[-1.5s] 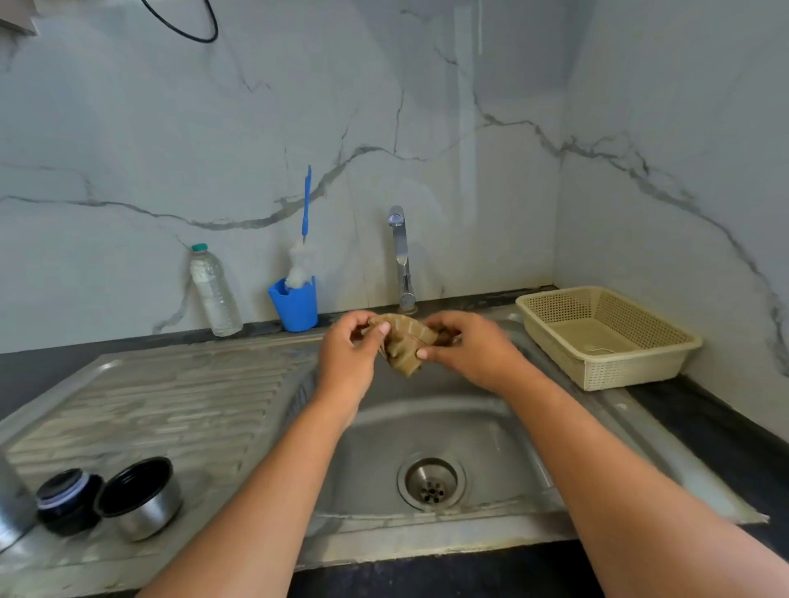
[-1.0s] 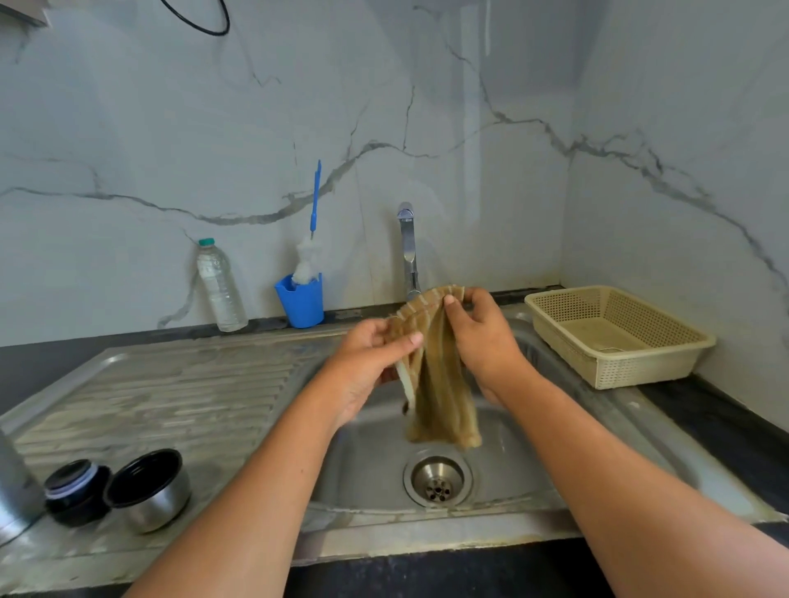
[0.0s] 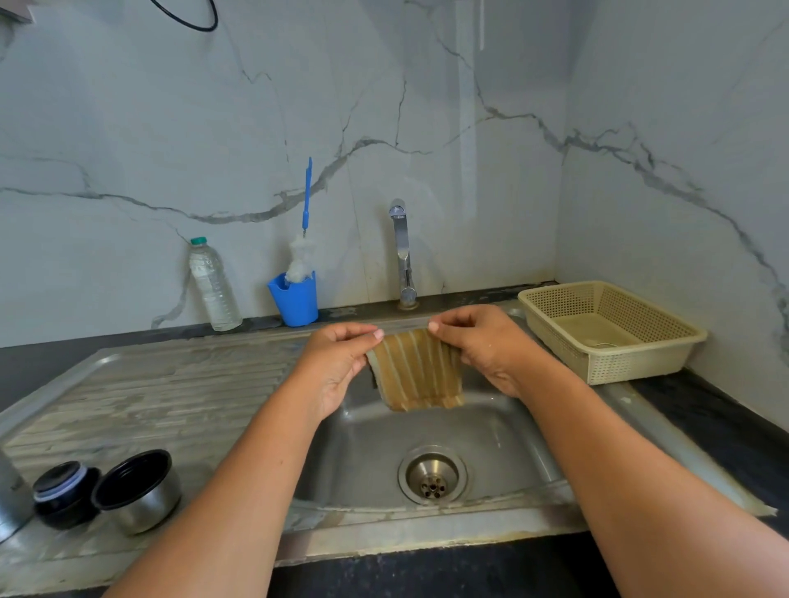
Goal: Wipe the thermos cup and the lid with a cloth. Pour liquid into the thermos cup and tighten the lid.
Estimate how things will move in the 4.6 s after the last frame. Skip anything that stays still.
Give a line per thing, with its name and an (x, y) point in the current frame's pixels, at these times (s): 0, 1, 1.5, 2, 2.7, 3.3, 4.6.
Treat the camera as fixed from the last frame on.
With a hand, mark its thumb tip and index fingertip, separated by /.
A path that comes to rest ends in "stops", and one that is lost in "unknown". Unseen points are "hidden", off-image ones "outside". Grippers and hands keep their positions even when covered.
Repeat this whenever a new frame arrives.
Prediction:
brown striped cloth: (417, 369) (466, 302) (596, 276) (611, 326) (633, 351) hidden hidden
clear plastic water bottle: (215, 287) (215, 287) (215, 287) (215, 287) (215, 287) (205, 279) (220, 303)
green bottle cap: (199, 242) (199, 242) (199, 242) (199, 242) (199, 242) (195, 241) (164, 231)
left hand: (385, 337)/(379, 329) (414, 280)/(416, 282) (552, 266)/(554, 266) (584, 293)/(575, 305) (232, 336)/(219, 276) (190, 282)/(172, 271) (124, 165)/(125, 145)
right hand: (429, 329)/(428, 324) (488, 275)/(489, 273) (625, 273)/(622, 277) (631, 316)/(628, 303) (253, 328)/(282, 288) (201, 280)/(221, 272) (122, 239)/(143, 212)

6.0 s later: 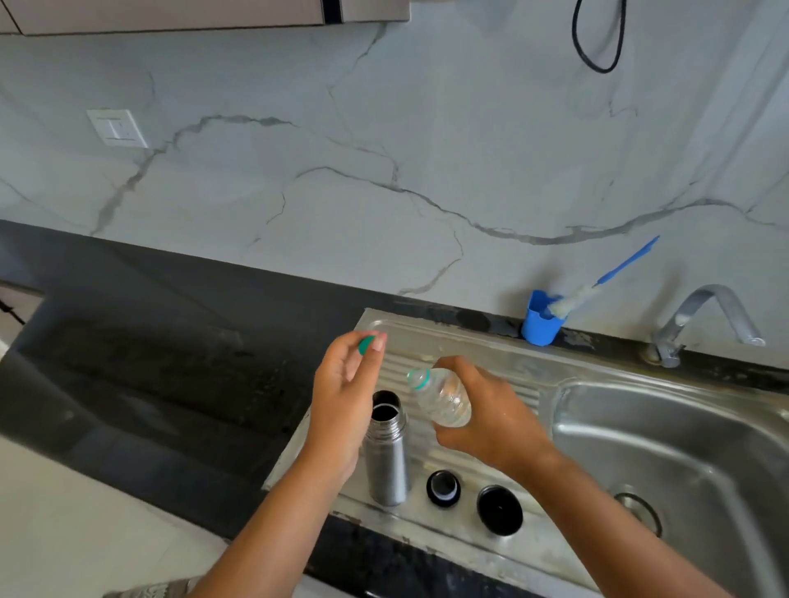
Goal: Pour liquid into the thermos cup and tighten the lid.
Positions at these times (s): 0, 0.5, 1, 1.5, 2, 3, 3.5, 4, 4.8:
clear plastic water bottle: (454, 403) (474, 391) (478, 383) (482, 375) (478, 364) (483, 352) (484, 348) (485, 342) (485, 338)
green bottle cap: (366, 345) (356, 372) hidden hidden hidden hidden hidden hidden hidden
left hand: (379, 340)/(382, 336) (361, 362)/(367, 362) (360, 367)/(370, 369) (368, 365)/(376, 367) (363, 367)/(372, 368) stops
right hand: (436, 429)/(435, 370) (453, 417)/(420, 363) (468, 424)/(429, 359) (475, 409)/(426, 355) (478, 401)/(420, 353) (487, 393)/(427, 345) (495, 386)/(429, 344) (495, 378)/(427, 339) (498, 372)/(426, 338)

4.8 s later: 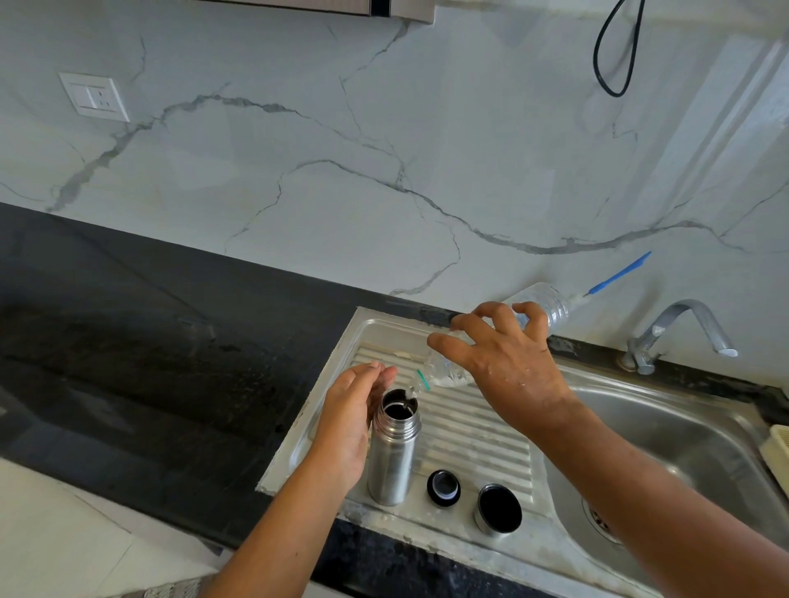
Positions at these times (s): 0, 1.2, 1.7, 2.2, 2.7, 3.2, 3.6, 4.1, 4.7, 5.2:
clear plastic water bottle: (491, 340) (487, 337) (484, 331) (474, 317) (469, 314) (468, 343) (455, 356) (489, 382) (539, 392) (497, 345)
green bottle cap: hidden hidden hidden hidden hidden hidden (394, 323) (416, 314) (477, 294) (473, 264)
left hand: (378, 369)/(385, 367) (380, 368)/(389, 365) (380, 364)/(389, 364) (377, 364)/(388, 362) (377, 365)/(388, 362) (370, 344)/(379, 344) (395, 324)/(402, 315) (412, 326)/(428, 306) (473, 292)/(489, 281) (428, 288)/(440, 280)
right hand: (512, 373)/(444, 338) (511, 364)/(443, 334) (508, 360)/(439, 334) (484, 352)/(422, 328) (469, 342)/(416, 330) (470, 364)/(436, 320) (418, 370)/(428, 303) (435, 385)/(450, 331) (507, 332)/(454, 347) (472, 298)/(460, 297)

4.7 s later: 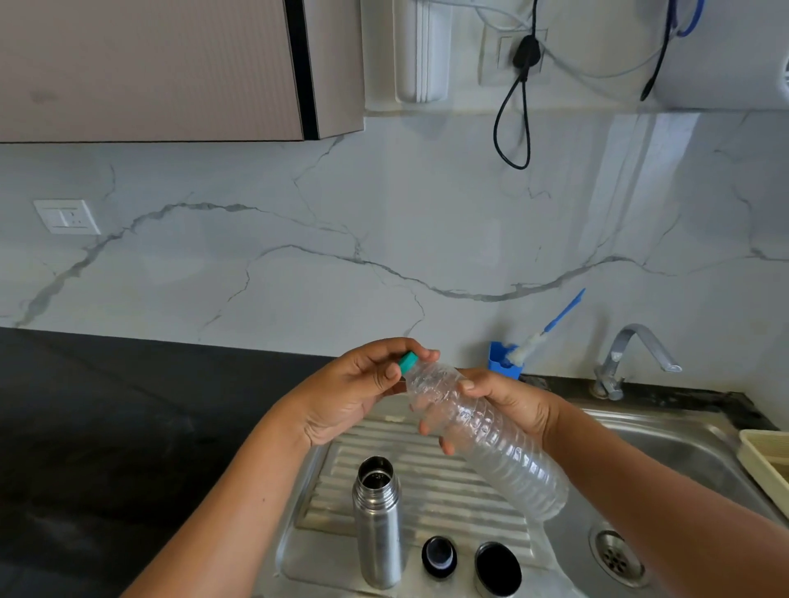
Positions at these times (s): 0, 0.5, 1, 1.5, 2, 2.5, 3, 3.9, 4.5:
clear plastic water bottle: (487, 440) (458, 399) (447, 352) stops
green bottle cap: (408, 363) (422, 327) (453, 329) (454, 316) stops
black thermos stopper: (439, 556) (439, 556) (439, 556) (439, 556) (439, 556) (439, 556) (434, 553) (374, 469) (368, 478)
left hand: (412, 357)/(429, 344) (388, 353)/(399, 344) (360, 412)/(354, 398) (370, 405)/(362, 390) (376, 399)/(368, 383) (374, 401)/(371, 393) (353, 411)/(377, 421) (397, 524)/(375, 449) (395, 523)/(377, 453)
right hand: (450, 388)/(414, 408) (428, 356)/(421, 356) (438, 352)/(452, 329) (439, 338)/(459, 320) (448, 329)/(474, 314) (443, 440)/(441, 440) (438, 573)/(418, 536) (383, 490)/(356, 449) (376, 484)/(344, 477)

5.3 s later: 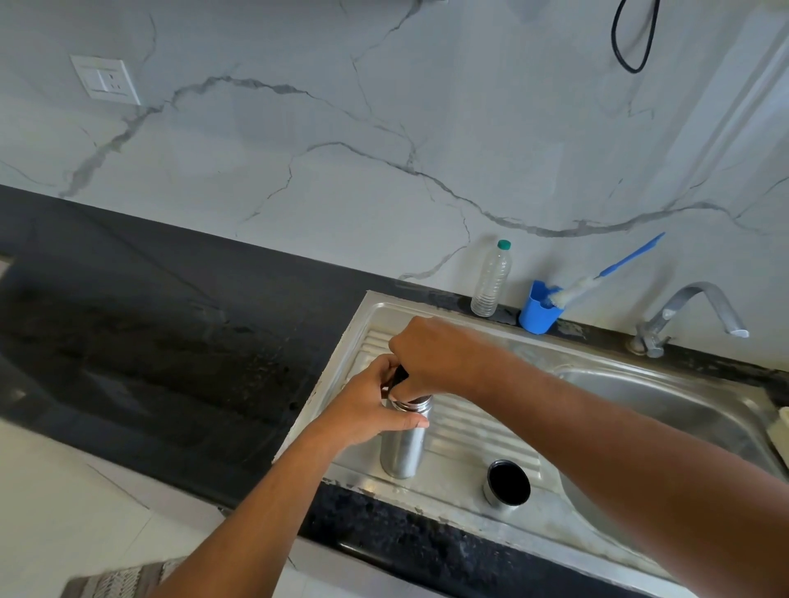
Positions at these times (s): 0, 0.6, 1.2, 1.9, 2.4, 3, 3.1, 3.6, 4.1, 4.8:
black thermos stopper: (398, 377) (402, 371) (407, 375) (404, 372) (406, 381) (407, 367) (413, 374) (417, 363) (416, 374) (417, 374)
left hand: (424, 421)/(411, 368) (424, 422)/(412, 373) (430, 427)/(421, 383) (433, 423)/(425, 378) (431, 423)/(426, 382) (435, 420)/(425, 377) (434, 422)/(425, 377) (444, 415)/(426, 380) (439, 420)/(421, 381) (439, 420)/(423, 378)
right hand: (393, 385)/(404, 366) (392, 373)/(414, 366) (408, 384)/(409, 373) (395, 380)/(410, 360) (393, 400)/(401, 361) (384, 372)/(419, 356) (396, 395)/(413, 360) (393, 366)/(433, 361) (400, 395)/(420, 366) (401, 395)/(409, 360)

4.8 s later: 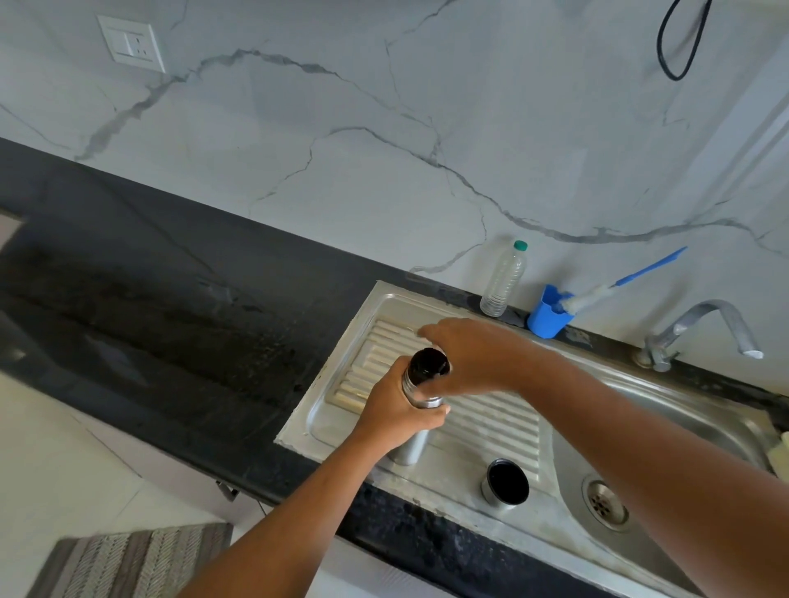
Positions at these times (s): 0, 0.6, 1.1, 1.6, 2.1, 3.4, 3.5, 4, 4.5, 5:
steel cup lid with black interior: (505, 483) (505, 483) (505, 483) (505, 483) (510, 489) (429, 379) (428, 381) stops
right hand: (413, 385)/(422, 351) (414, 388)/(415, 360) (407, 358)/(444, 371) (477, 440)/(473, 401) (489, 489)/(494, 466) (438, 392)/(407, 347) (433, 389)/(402, 351) (422, 388)/(413, 358) (416, 385)/(405, 362) (414, 380)/(409, 359)

